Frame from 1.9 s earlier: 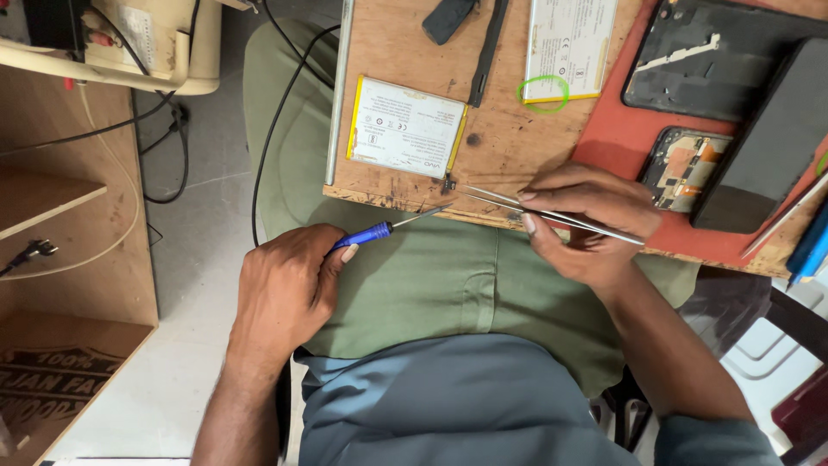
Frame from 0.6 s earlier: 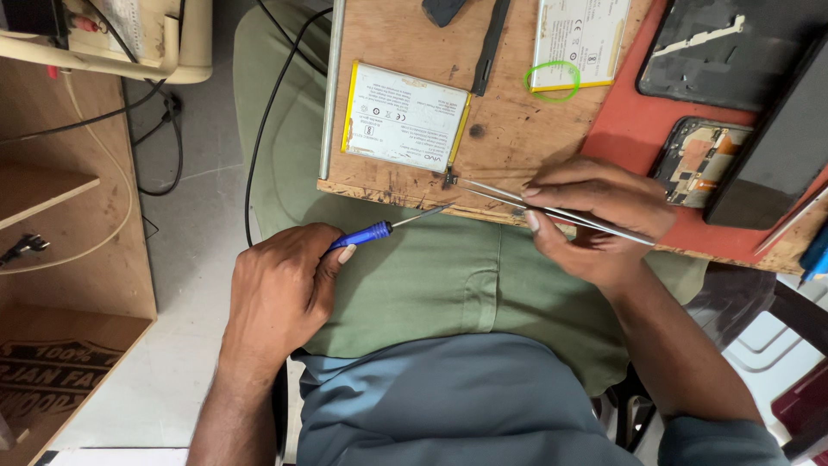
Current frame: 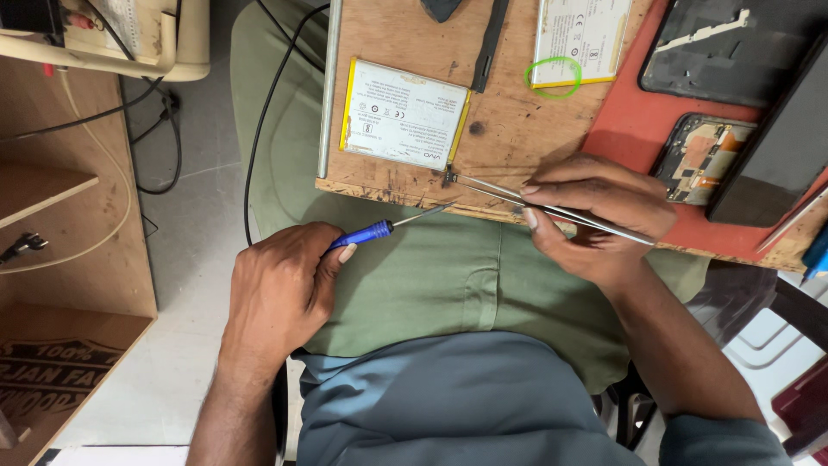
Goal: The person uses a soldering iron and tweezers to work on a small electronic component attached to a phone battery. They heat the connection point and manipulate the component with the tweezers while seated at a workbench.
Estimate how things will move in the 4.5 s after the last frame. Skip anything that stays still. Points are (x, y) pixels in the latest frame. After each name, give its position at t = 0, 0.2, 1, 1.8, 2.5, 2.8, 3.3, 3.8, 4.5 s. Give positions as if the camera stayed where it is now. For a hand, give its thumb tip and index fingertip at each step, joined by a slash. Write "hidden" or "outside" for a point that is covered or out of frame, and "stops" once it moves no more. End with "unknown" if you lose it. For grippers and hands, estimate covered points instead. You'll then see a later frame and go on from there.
blue-handled soldering iron: (380, 229) (381, 228) (380, 231) (376, 237) (378, 242) (378, 247) (384, 250) stops
metal tweezers: (558, 212) (558, 212) (562, 206) (566, 209) (557, 226) (554, 237) stops
left hand: (350, 243)/(334, 244) (350, 245)/(334, 243) (350, 245)/(334, 245) (345, 248)/(330, 250) (344, 251)/(331, 254) (345, 253)/(331, 256) (351, 256)/(337, 261) (355, 262)/(343, 265) (356, 261)/(343, 267)
right hand: (526, 201)/(532, 185) (528, 203)/(534, 184) (527, 196)/(533, 179) (533, 199)/(537, 180) (525, 218)/(534, 203) (522, 227)/(533, 210) stops

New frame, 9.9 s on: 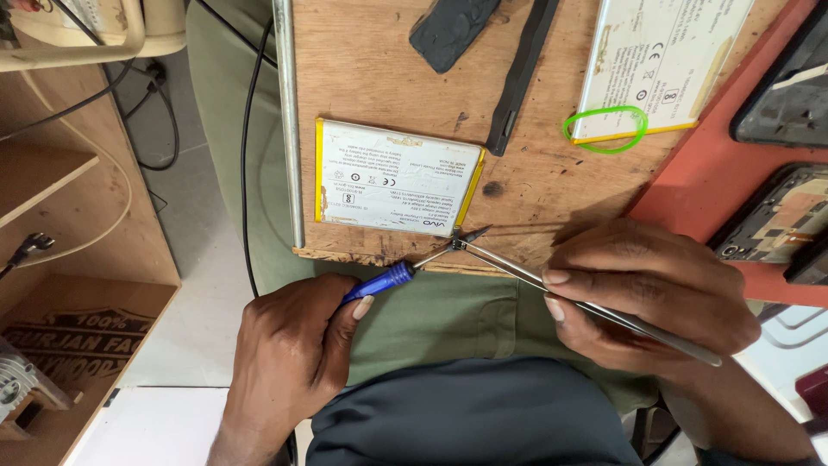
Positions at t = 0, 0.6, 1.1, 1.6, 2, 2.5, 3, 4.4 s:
metal tweezers: (586, 304) (587, 306) (586, 305) (587, 306) (589, 305) (597, 297) stops
right hand: (541, 281)/(559, 265) (539, 284)/(560, 267) (542, 286)/(559, 268) (544, 282)/(559, 265) (544, 282)/(561, 263) (553, 271)/(566, 257) (549, 276)/(566, 257) (560, 271)/(572, 257)

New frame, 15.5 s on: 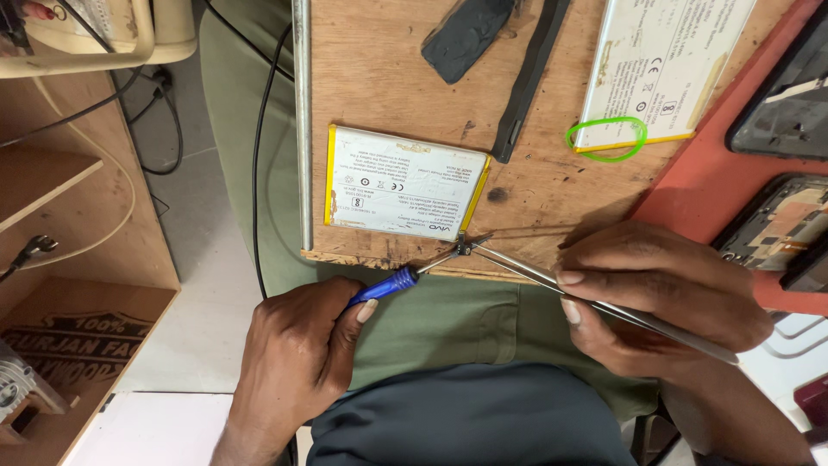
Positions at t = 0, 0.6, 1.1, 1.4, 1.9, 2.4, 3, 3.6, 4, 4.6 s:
metal tweezers: (602, 306) (601, 309) (599, 309) (599, 311) (599, 310) (597, 311) (611, 309) (642, 311) (577, 338) (519, 341)
left hand: (365, 299)/(354, 303) (366, 301)/(352, 304) (366, 300)/(352, 304) (367, 302)/(353, 305) (366, 300)/(354, 305) (366, 301)/(351, 306) (367, 306)/(353, 307) (363, 309)/(345, 317) (354, 306)/(336, 316) (360, 306)/(345, 316)
right hand: (558, 279)/(571, 268) (556, 281)/(568, 271) (555, 281)/(566, 269) (556, 282)/(567, 270) (554, 284)/(567, 270) (551, 283)/(567, 270) (568, 285)/(579, 275) (589, 294)/(613, 278) (549, 314)/(592, 316) (500, 318)/(537, 325)

